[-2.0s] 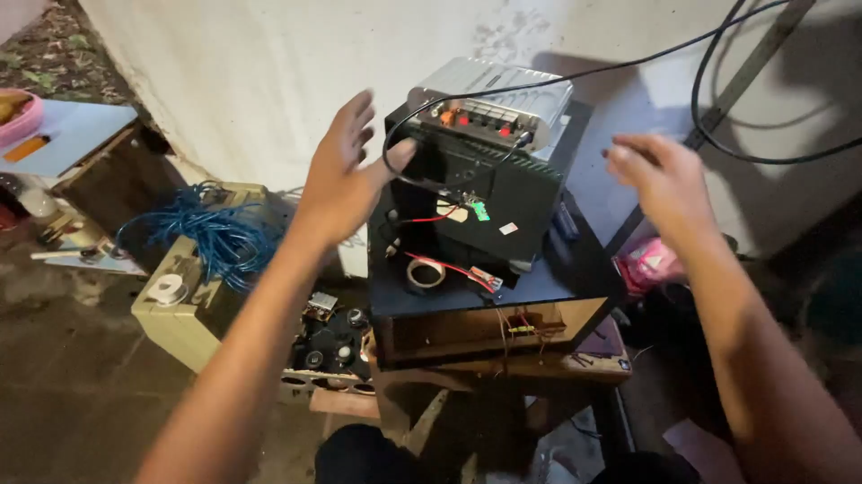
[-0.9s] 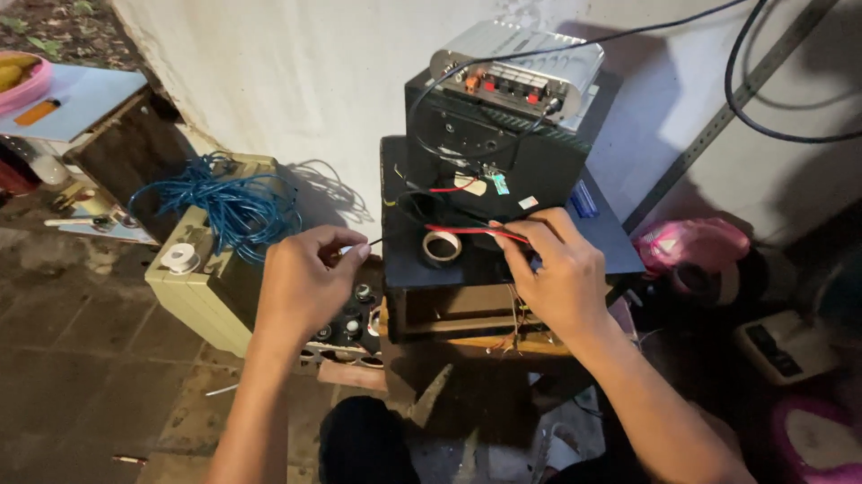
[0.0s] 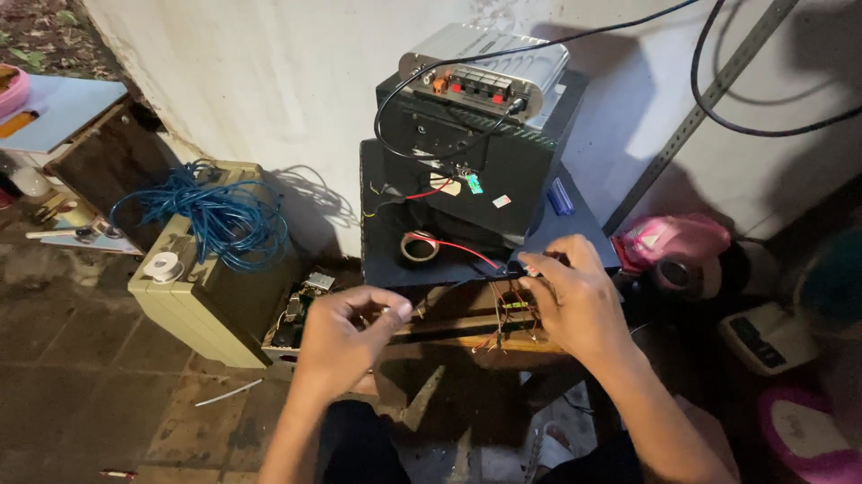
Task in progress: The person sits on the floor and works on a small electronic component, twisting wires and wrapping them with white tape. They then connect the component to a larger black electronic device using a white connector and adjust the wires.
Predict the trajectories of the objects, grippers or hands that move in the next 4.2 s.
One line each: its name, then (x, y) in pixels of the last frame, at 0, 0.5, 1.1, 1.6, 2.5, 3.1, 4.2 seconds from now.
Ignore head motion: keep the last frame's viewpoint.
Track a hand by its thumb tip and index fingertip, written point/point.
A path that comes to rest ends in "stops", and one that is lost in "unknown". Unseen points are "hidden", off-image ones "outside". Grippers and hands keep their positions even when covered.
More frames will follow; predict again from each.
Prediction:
grey lever connector with orange tabs and a thin black lead: (528, 266) (578, 333) (509, 386) (462, 371) (483, 382) (468, 371) (462, 377)
bunch of thin red, white and black speaker wires: (504, 320) (504, 320) (504, 320) (504, 320) (493, 339) (482, 339) (486, 355)
left hand: (405, 307)/(409, 312) (486, 397)/(492, 395) (516, 400)/(516, 383) (459, 374)/(476, 368) (476, 384)/(492, 382) (496, 366)/(494, 361) (492, 379)/(490, 375)
right hand: (529, 276)/(524, 256) (580, 358)/(569, 347) (499, 399)/(495, 410) (535, 371)/(528, 358) (511, 350)/(500, 333) (494, 352)/(487, 332) (487, 370)/(487, 368)

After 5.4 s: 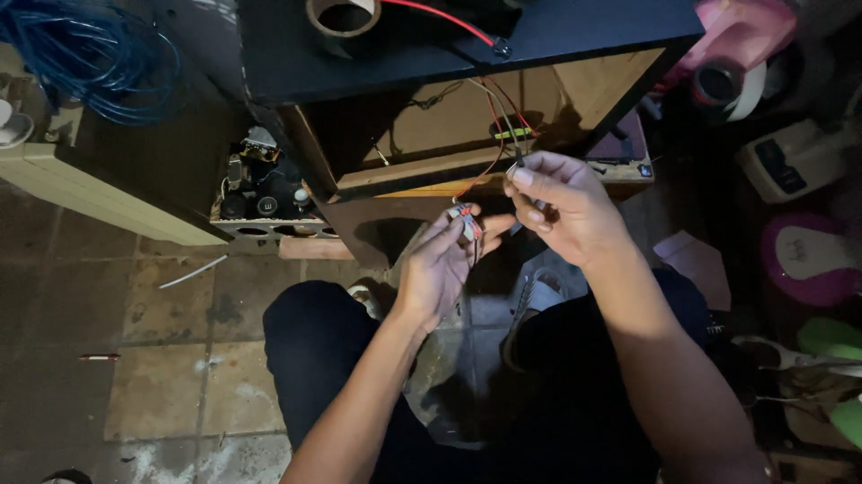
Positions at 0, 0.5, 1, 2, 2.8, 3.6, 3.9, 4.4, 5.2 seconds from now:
grey lever connector with orange tabs and a thin black lead: (467, 222) (482, 234) (506, 194) (504, 185) (508, 184) (504, 188) (503, 188) (488, 184) (483, 185)
bunch of thin red, white and black speaker wires: (516, 161) (523, 157) (529, 142) (535, 135) (521, 147) (523, 145) (525, 143) (511, 143) (502, 120)
left hand: (462, 219)/(482, 206) (468, 228)/(493, 227) (502, 197)/(505, 184) (491, 182)/(512, 174) (504, 182)/(519, 165) (499, 185)/(510, 161) (502, 183)/(512, 164) (490, 172)/(505, 166) (479, 171)/(498, 163)
right hand: (518, 178)/(516, 176) (520, 174)/(517, 173) (525, 158)/(527, 150) (522, 157)/(525, 152) (519, 170)/(521, 162) (522, 164)/(526, 160) (519, 164)/(520, 161) (516, 159)/(508, 156) (518, 138)/(510, 113)

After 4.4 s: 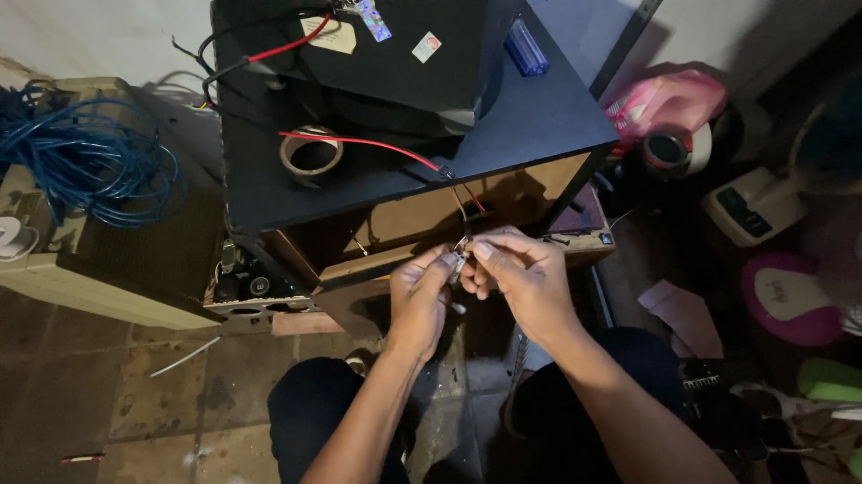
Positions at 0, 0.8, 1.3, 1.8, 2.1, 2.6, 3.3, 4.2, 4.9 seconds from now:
grey lever connector with orange tabs and a thin black lead: (455, 266) (447, 272) (436, 268) hidden hidden hidden hidden (436, 240) (449, 227)
bunch of thin red, white and black speaker wires: (467, 235) (452, 224) (432, 233) (424, 229) (446, 235) (447, 241) (470, 223) (479, 212) (485, 221)
left hand: (456, 256)/(469, 249) (442, 261)/(460, 251) (429, 255)/(436, 240) (357, 229)/(401, 230) (452, 343)/(455, 341) (372, 416)/(369, 419) (428, 362)/(425, 366) (461, 254)/(451, 233) (458, 255)/(451, 244)
right hand: (474, 248)/(467, 245) (470, 236)/(458, 217) (444, 226)/(424, 222) (428, 217)/(418, 206) (444, 213)/(430, 203) (455, 235)/(451, 232) (477, 207)/(464, 199) (468, 224)/(462, 208) (457, 231)/(457, 205)

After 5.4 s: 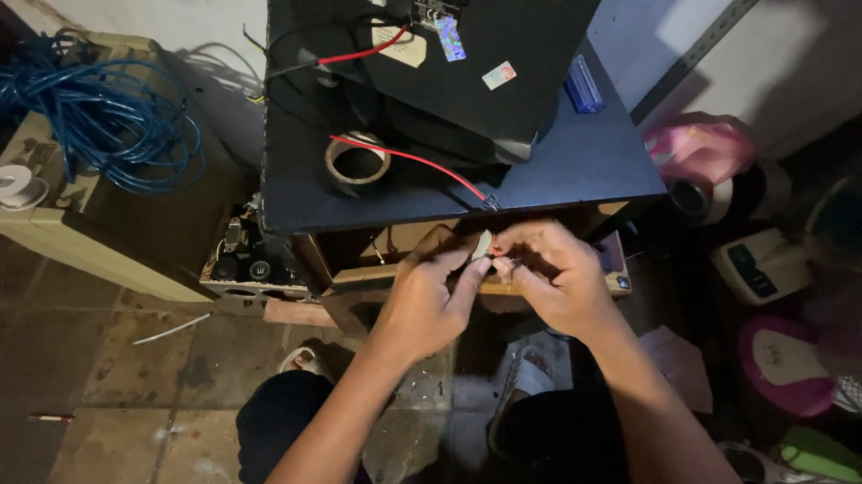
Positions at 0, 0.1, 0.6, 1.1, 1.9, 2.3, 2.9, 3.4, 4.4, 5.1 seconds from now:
grey lever connector with orange tabs and a thin black lead: (483, 247) (486, 246) (492, 255) (487, 251) (478, 249) (474, 249) (467, 259) (467, 260) (484, 269) (486, 268)
bunch of thin red, white and black speaker wires: (517, 261) (517, 256) (526, 264) (518, 264) (519, 252) (511, 243) (503, 251) (504, 252) (517, 252) (513, 254)
left hand: (485, 259)/(485, 253) (484, 260)/(481, 260) (492, 272)/(485, 257) (487, 273)/(481, 262) (470, 255)/(486, 237) (467, 257)/(475, 236) (468, 259)/(467, 247) (463, 259)/(465, 247) (474, 273)/(489, 252) (479, 272)/(492, 251)
right hand: (503, 261)/(498, 242) (496, 262)/(498, 236) (503, 264)/(509, 248) (499, 257)/(500, 245) (515, 250)/(518, 242) (517, 244)/(525, 232) (515, 243)/(513, 235) (515, 245)/(514, 237) (523, 243)/(526, 234) (516, 252)/(516, 242)

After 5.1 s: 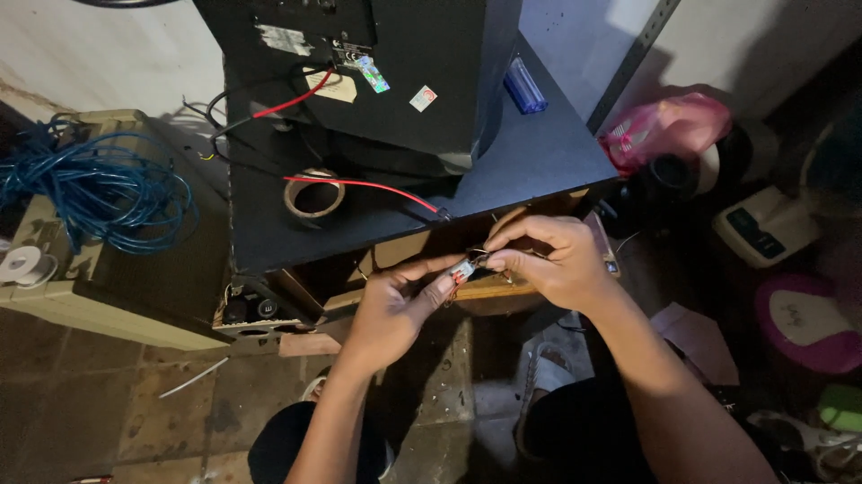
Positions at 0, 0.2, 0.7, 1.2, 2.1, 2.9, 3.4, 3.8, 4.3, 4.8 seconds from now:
grey lever connector with orange tabs and a thin black lead: (461, 273) (461, 273) (462, 273) (457, 271) (454, 269) (455, 265) (451, 276) (446, 273) (453, 269) (435, 272)
bunch of thin red, white and black speaker wires: (482, 255) (482, 255) (479, 260) (474, 264) (464, 264) (467, 254) (469, 261) stops
left hand: (453, 278)/(465, 256) (452, 278)/(465, 256) (454, 276)/(466, 253) (456, 276)/(461, 254) (457, 269)/(456, 252) (449, 258)/(455, 249) (439, 255)/(459, 258) (435, 251)/(453, 259) (448, 265)/(452, 261) (453, 259)/(449, 253)
right hand: (485, 253)/(484, 244) (490, 253)/(486, 243) (483, 260)/(480, 248) (476, 262)/(468, 258) (458, 264)/(460, 257) (474, 249)/(467, 240) (468, 267)/(468, 254) (477, 272)/(463, 254) (476, 256)/(462, 247) (461, 269)/(460, 254)

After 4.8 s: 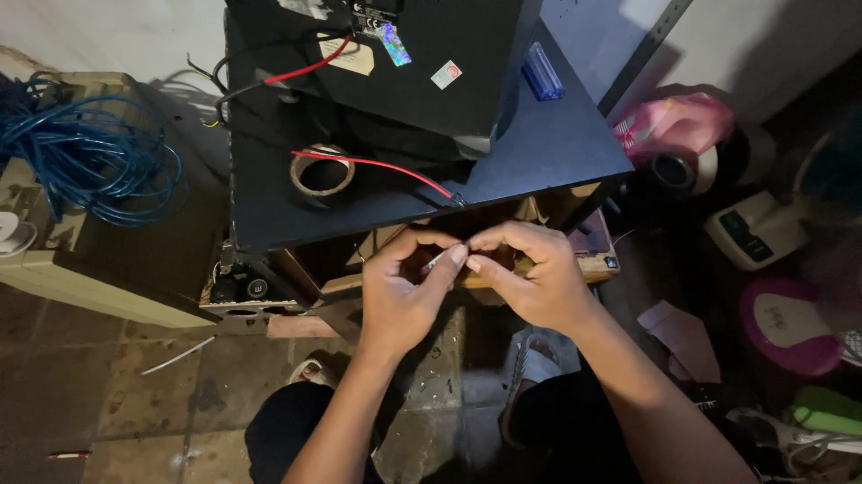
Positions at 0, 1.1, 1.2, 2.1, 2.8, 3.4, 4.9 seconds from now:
grey lever connector with orange tabs and a thin black lead: (442, 259) (462, 260) (463, 262) (469, 257) (453, 253) stops
bunch of thin red, white and black speaker wires: (471, 253) (496, 259) (497, 261) (490, 251) (486, 246) (488, 247) (479, 250)
left hand: (461, 247)/(457, 240) (462, 250)/(466, 254) (466, 252)/(467, 255) (474, 264)/(471, 233) (464, 258)/(454, 224) stops
right hand: (468, 258)/(468, 243) (474, 256)/(469, 258) (473, 255)/(471, 255) (485, 241)/(490, 240) (512, 243)/(499, 253) (512, 239)/(497, 248) (489, 238)/(478, 254)

